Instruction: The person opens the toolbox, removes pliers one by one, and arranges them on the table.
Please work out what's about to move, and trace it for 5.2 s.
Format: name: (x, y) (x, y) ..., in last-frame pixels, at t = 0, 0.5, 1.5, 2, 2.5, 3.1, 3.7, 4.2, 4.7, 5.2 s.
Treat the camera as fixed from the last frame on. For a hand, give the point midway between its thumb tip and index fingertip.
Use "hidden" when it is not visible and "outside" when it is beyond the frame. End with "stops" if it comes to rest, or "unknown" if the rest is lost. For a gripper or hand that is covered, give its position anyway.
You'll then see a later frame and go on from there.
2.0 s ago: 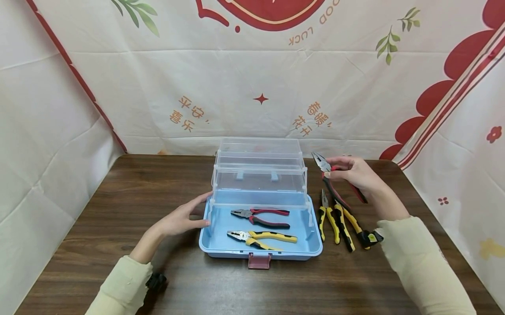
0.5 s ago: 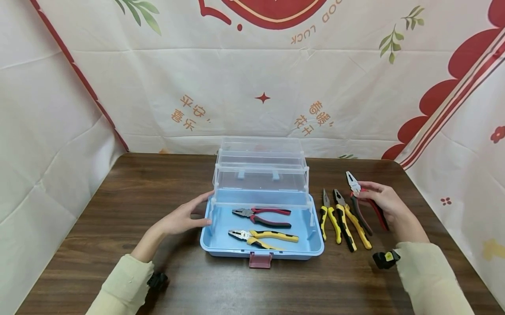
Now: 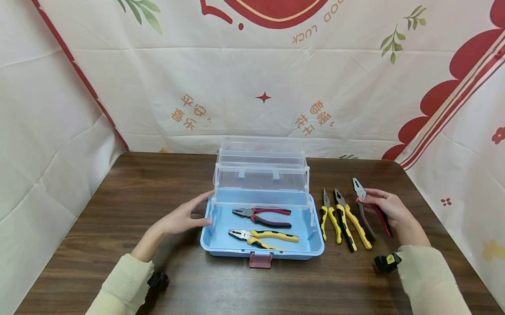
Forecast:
right hand: (370, 194) (369, 199) (368, 203) (369, 204) (369, 206) (375, 184) (358, 181) (343, 180) (326, 177) (311, 173)

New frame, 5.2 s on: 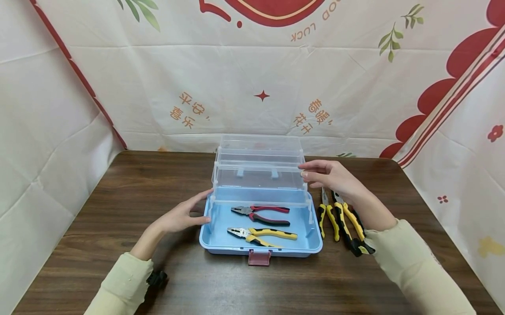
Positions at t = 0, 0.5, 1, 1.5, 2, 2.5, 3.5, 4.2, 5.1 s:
right hand: (309, 171) (290, 176) (276, 181) (262, 190) (250, 200) (241, 216) (241, 231) (250, 230) (252, 240)

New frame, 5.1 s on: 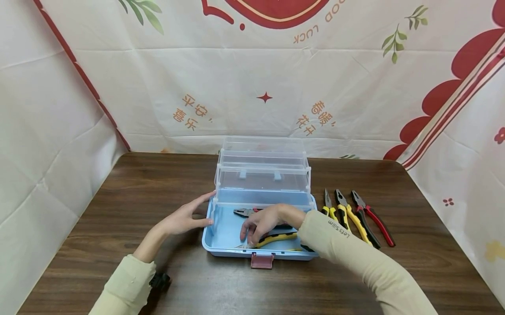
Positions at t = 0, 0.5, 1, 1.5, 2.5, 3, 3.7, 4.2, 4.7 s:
large yellow and black pliers: (263, 242) (262, 243) (263, 243) (261, 243) (259, 230) (268, 218) (291, 209) (308, 205) (327, 205)
right hand: (254, 243) (258, 246) (260, 246) (258, 245) (256, 227) (264, 216) (286, 204) (305, 200) (325, 197)

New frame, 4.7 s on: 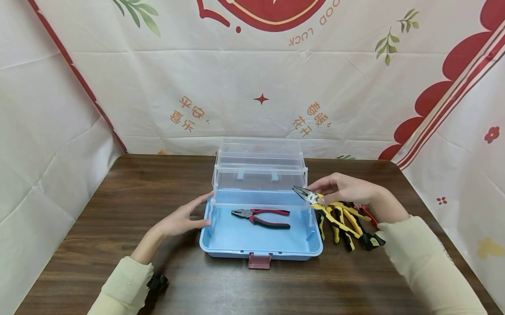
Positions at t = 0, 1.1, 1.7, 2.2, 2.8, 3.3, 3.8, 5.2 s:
large yellow and black pliers: (323, 204) (354, 203) (368, 204) (377, 208) (386, 206) (385, 205) (380, 205) (376, 207)
right hand: (321, 197) (357, 196) (372, 198) (383, 201) (392, 200) (389, 198) (383, 198) (380, 201)

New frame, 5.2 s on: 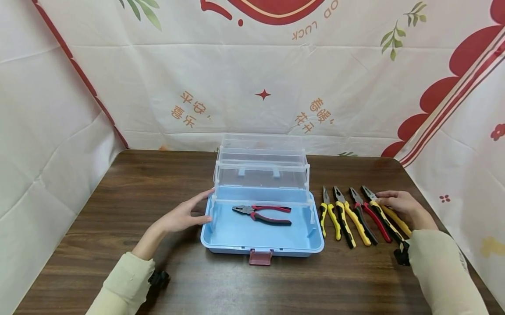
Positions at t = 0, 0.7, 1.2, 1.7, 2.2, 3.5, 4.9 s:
right hand: (383, 199) (389, 189) (392, 179) (377, 168) (352, 167) (310, 182) (260, 180)

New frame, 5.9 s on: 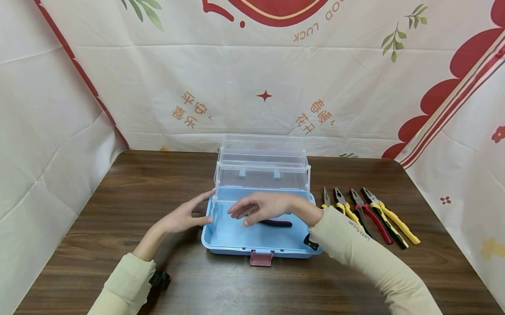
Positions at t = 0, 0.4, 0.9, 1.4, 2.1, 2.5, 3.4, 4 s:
dark red and gray pliers: (264, 220) (264, 220) (264, 220) (259, 213) (257, 221) (258, 224) (259, 230) (262, 234)
right hand: (244, 219) (241, 230) (248, 228) (250, 222) (252, 227) (259, 226) (258, 231) (259, 235)

